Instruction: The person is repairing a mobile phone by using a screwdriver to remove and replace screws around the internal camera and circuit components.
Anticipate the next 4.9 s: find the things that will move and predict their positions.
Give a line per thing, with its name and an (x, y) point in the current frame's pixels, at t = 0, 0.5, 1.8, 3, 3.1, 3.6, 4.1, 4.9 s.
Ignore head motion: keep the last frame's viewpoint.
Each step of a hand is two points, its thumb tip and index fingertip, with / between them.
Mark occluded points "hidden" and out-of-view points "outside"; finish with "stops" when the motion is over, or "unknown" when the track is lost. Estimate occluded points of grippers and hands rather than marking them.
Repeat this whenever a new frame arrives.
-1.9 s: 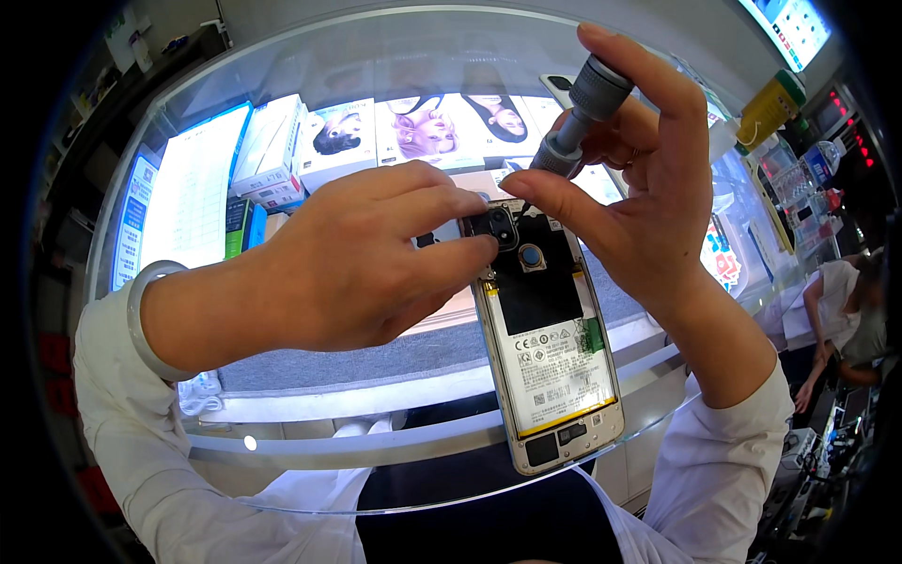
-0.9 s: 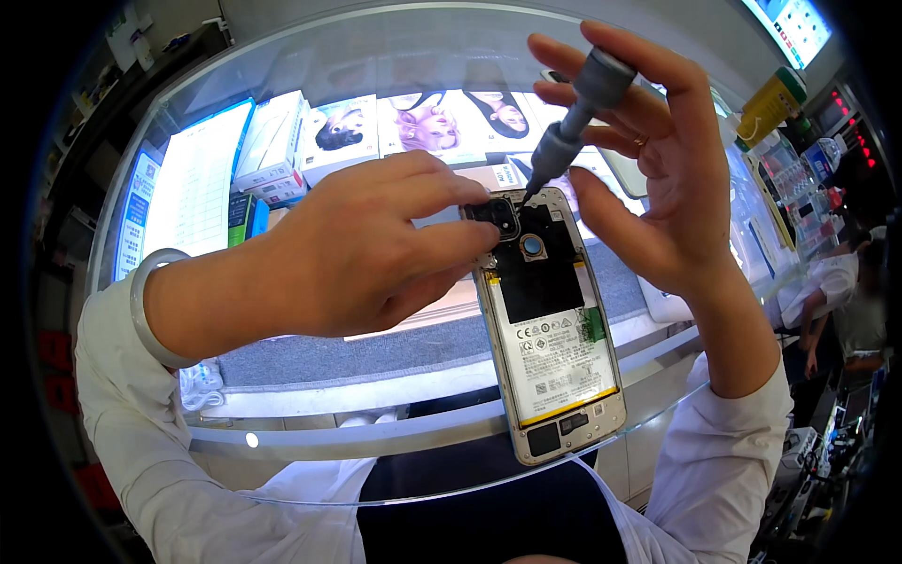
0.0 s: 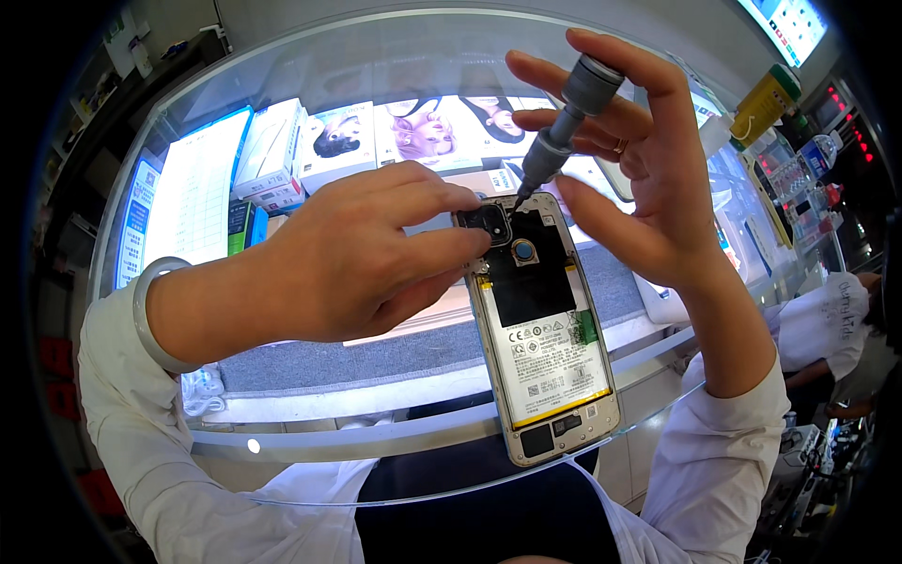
gray precision screwdriver: (567, 124) (565, 123) (583, 169) (564, 166) (569, 170) (567, 158) (581, 152) (580, 153)
right hand: (559, 179)/(576, 46) (551, 179)/(580, 37) (530, 242)/(582, 75) (561, 233)/(561, 57) (563, 229)/(562, 54) (554, 229)/(556, 56) (568, 226)/(575, 57) (559, 226)/(574, 60)

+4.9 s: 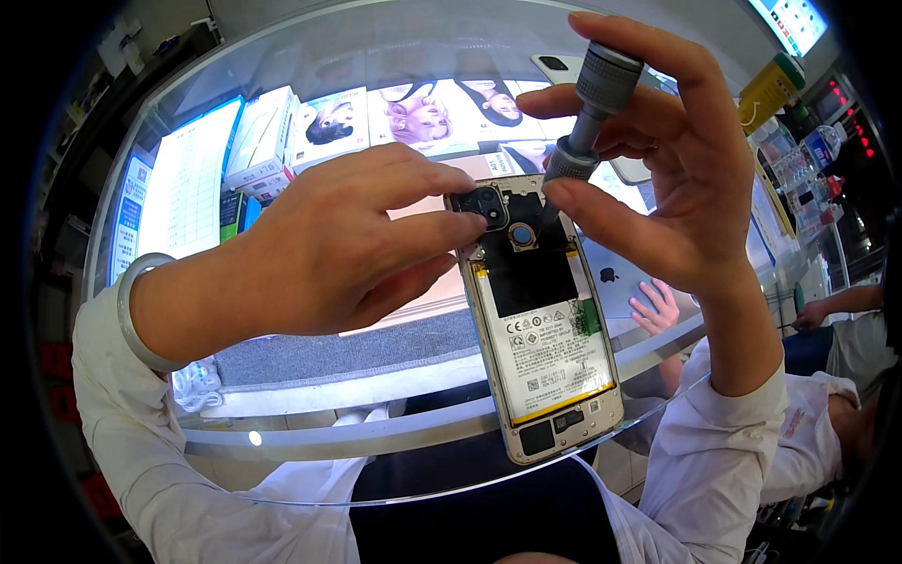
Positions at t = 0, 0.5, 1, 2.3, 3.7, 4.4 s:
gray precision screwdriver: (586, 131) (589, 167) (596, 157) (599, 142) (597, 103) (582, 99)
right hand: (563, 209)/(580, 33) (567, 242)/(608, 78) (577, 219)/(575, 35) (574, 210)/(584, 23) (562, 146)/(613, 25) (582, 152)/(594, 15)

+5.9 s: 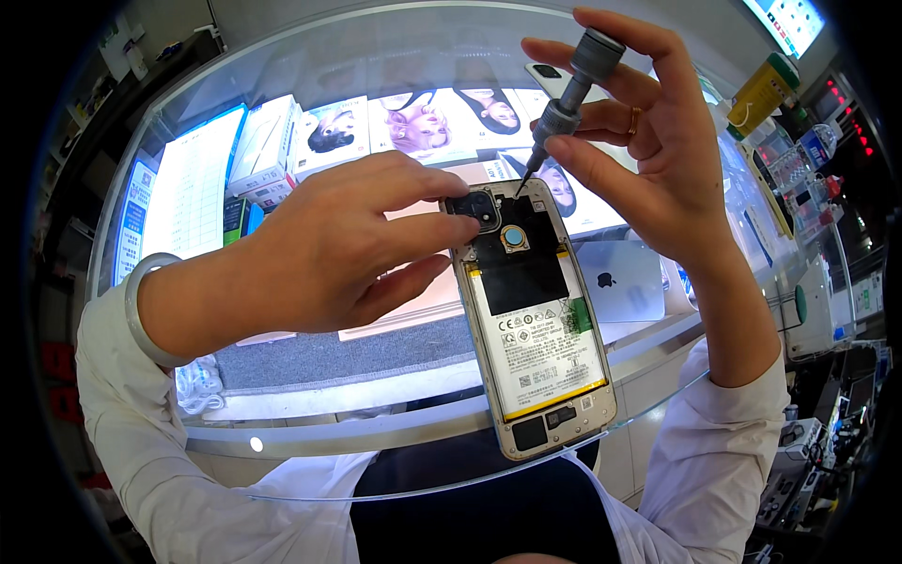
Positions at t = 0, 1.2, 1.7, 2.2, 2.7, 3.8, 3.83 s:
gray precision screwdriver: (572, 99) (563, 113) (578, 97) (576, 100) (584, 97) (595, 95) (596, 95)
right hand: (554, 162)/(585, 24) (543, 161)/(566, 29) (575, 156)/(588, 35) (574, 154)/(585, 33) (579, 155)/(591, 36) (573, 133)/(603, 35) (573, 134)/(604, 34)

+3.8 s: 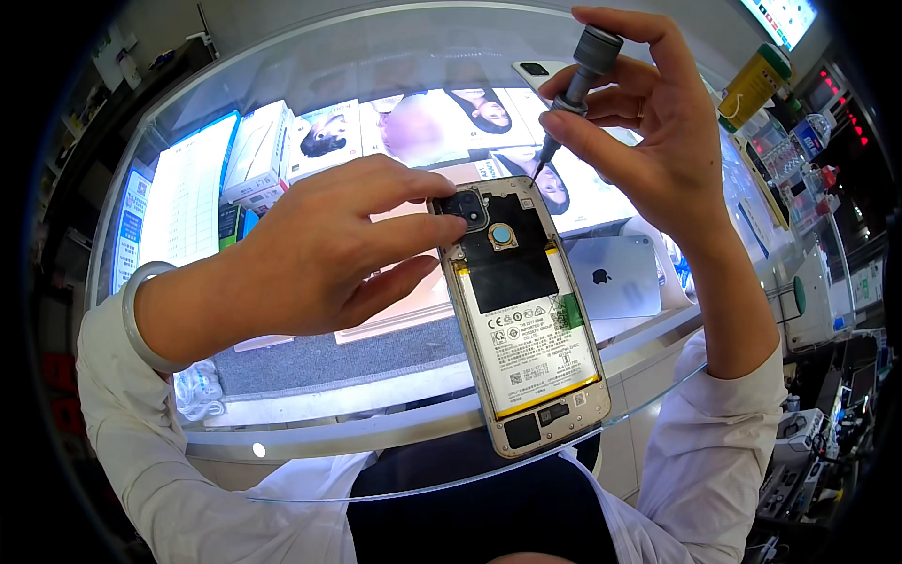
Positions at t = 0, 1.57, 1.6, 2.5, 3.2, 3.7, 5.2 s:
gray precision screwdriver: (576, 90) (587, 99) (588, 97) (584, 97) (586, 97) (578, 106) (634, 121)
right hand: (555, 129)/(583, 30) (571, 141)/(580, 16) (576, 140)/(584, 17) (547, 145)/(585, 22) (550, 142)/(584, 43) (556, 154)/(583, 27) (598, 122)/(592, 50)

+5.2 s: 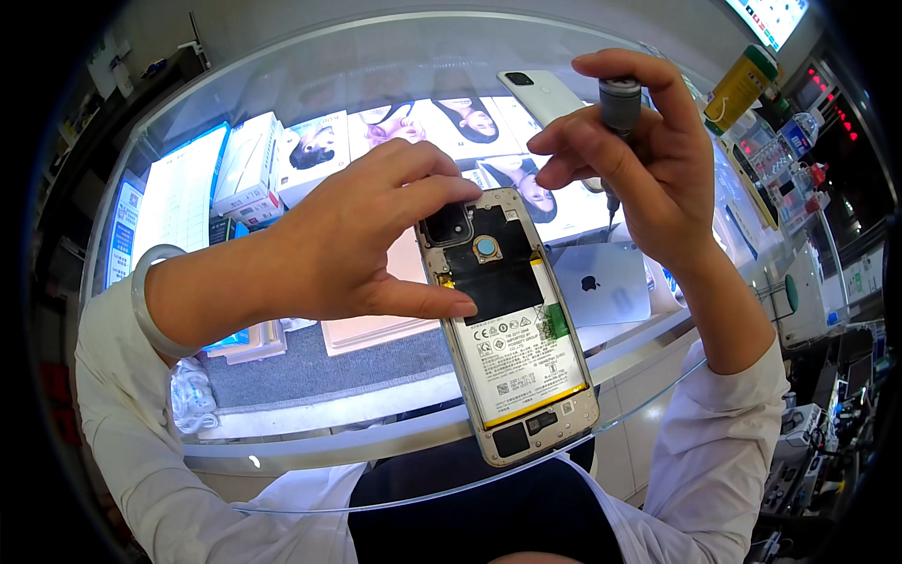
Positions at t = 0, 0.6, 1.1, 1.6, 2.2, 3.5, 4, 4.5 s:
gray precision screwdriver: (617, 130) (576, 106) (567, 103) (572, 131) (561, 118) (579, 103) (597, 110) (573, 138)
left hand: (440, 316)/(477, 197) (468, 174)/(479, 158) (458, 164)/(457, 160) (402, 133)/(414, 125) (407, 135)/(419, 122) (406, 133)/(415, 121) (393, 122)/(423, 120) (411, 189)/(454, 190)
right hand: (581, 132)/(574, 59) (600, 75)/(607, 41) (588, 70)/(597, 37) (568, 98)/(576, 65) (553, 130)/(551, 50) (551, 126)/(592, 40) (568, 135)/(606, 40) (541, 168)/(573, 63)

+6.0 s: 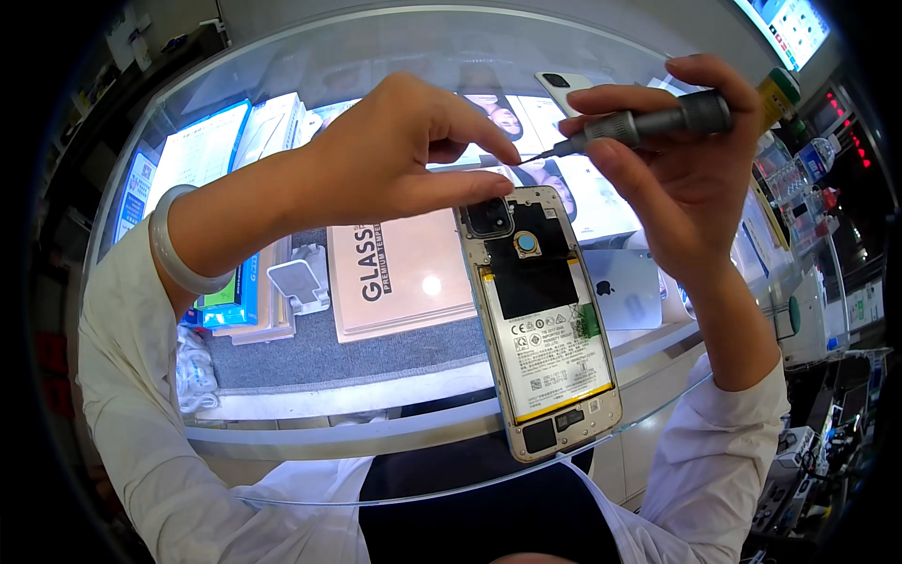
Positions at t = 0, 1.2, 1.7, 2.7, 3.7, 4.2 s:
gray precision screwdriver: (634, 128) (619, 143) (617, 143) (634, 126) (610, 154) (601, 152)
left hand: (491, 183)/(505, 168) (491, 187)/(497, 179) (494, 187)/(498, 179) (437, 116)/(436, 106) (442, 123)/(451, 111) (476, 176)/(474, 171)
right hand: (600, 152)/(668, 54) (581, 171)/(619, 68) (577, 182)/(616, 69) (591, 154)/(656, 58) (568, 194)/(614, 79) (571, 190)/(604, 80)

